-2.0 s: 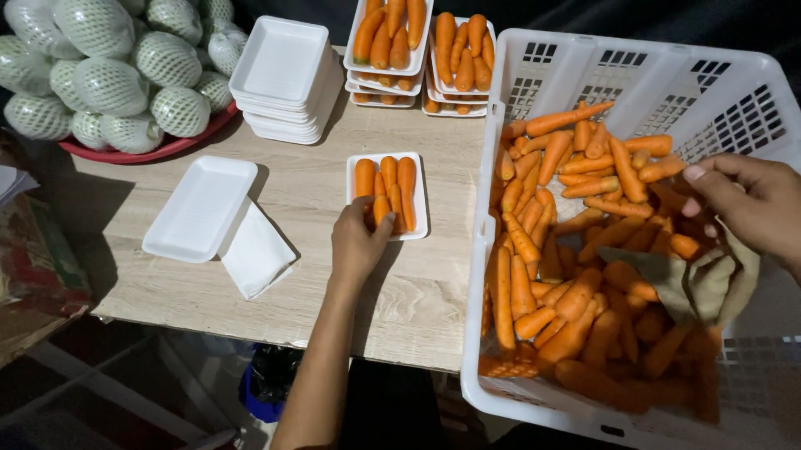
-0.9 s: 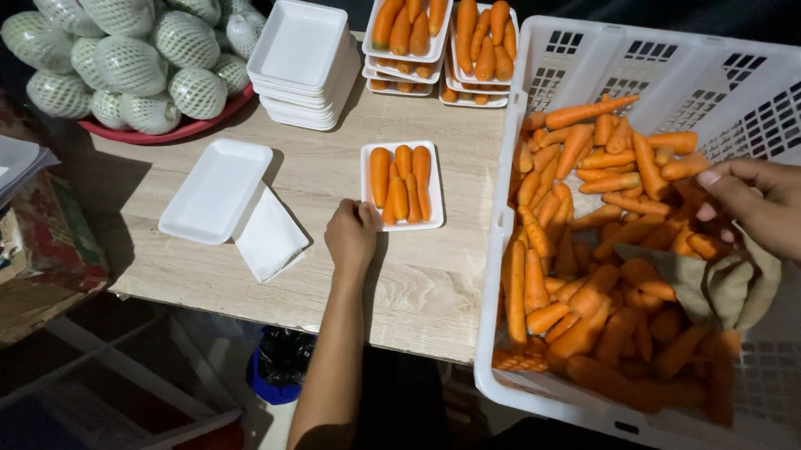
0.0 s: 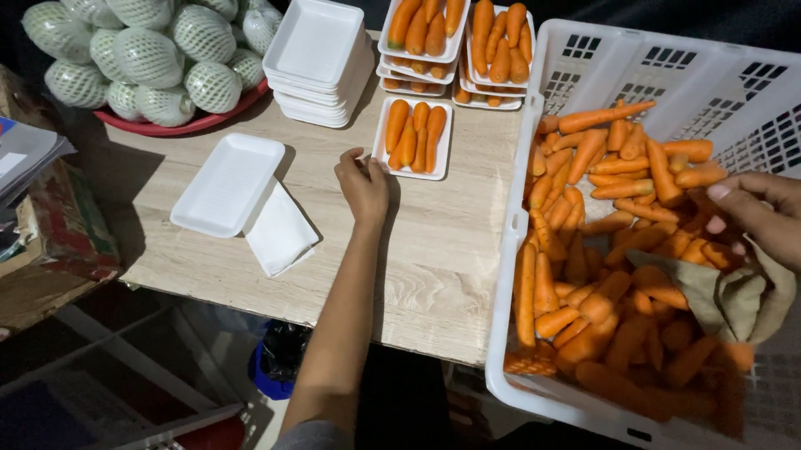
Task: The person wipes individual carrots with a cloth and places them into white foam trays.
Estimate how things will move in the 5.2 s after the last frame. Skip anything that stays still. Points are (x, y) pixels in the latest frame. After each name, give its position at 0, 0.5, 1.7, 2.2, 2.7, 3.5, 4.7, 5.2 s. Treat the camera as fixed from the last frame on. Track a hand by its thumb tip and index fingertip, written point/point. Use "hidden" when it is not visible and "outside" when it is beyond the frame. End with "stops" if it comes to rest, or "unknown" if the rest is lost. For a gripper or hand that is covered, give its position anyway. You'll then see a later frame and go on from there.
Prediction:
empty white foam tray: (314, 42) (313, 42) (311, 38) outside (680, 5) (796, 199) (776, 122) (729, 91)
beige cloth: (732, 295) (732, 297) (725, 297) (726, 292) (749, 283) outside (734, 254) (733, 253)
left hand: (369, 161)/(361, 151) (278, 74)/(263, 69) (271, 72)/(257, 68) outside (637, 4)/outside outside/(785, 183) (747, 98)/outside (737, 27)/outside
right hand: (714, 184)/(707, 199) (711, 190)/(699, 200) (689, 201)/(684, 215) (688, 198)/(686, 218) (750, 163)/(744, 190) outside (731, 198)/(724, 171) unknown

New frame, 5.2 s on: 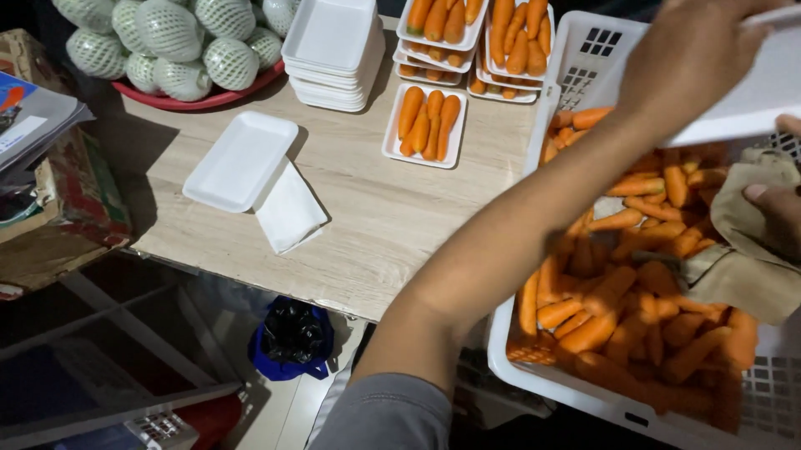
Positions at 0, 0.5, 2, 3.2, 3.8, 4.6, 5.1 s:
empty white foam tray: (751, 87) (457, 106) (396, 220) stops
beige cloth: (742, 253) (741, 252) (736, 258) (743, 259) (752, 264) (756, 259) (794, 259)
orange carrot: hidden hidden hidden (777, 194) (799, 207) (778, 211) outside
left hand: (765, 20)/outside (397, 123)/(401, 107) (709, 272)/(716, 250) (800, 199)/(798, 183) outside outside/(745, 241) (774, 223)/outside

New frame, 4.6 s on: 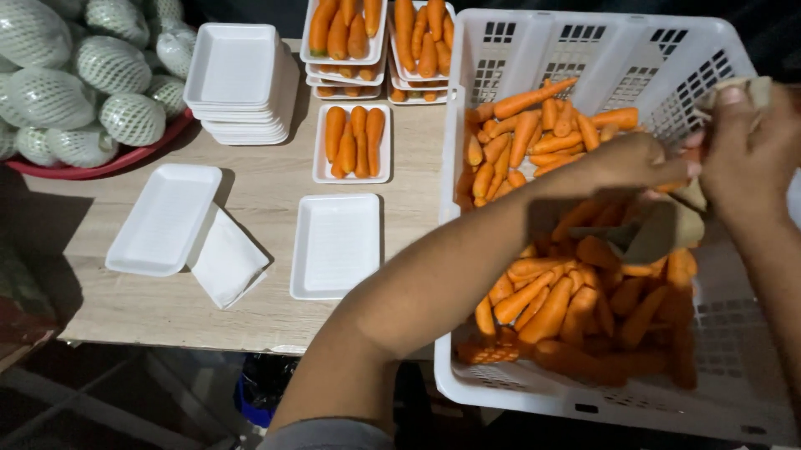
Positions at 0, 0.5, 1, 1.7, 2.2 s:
beige cloth: (676, 212) (711, 204) (660, 211) (667, 210) (664, 203)
orange carrot: (682, 165) (727, 162) (674, 138) (690, 137) (673, 139)
left hand: (703, 168)/(661, 198) (680, 177)/(711, 145) (652, 133)/(645, 169) (690, 146)/(706, 123) (697, 115)/(655, 141)
right hand: (737, 92)/(724, 107) (738, 93)/(703, 127) (727, 85)/(702, 96) (722, 93)/(704, 116) (731, 87)/(715, 105)

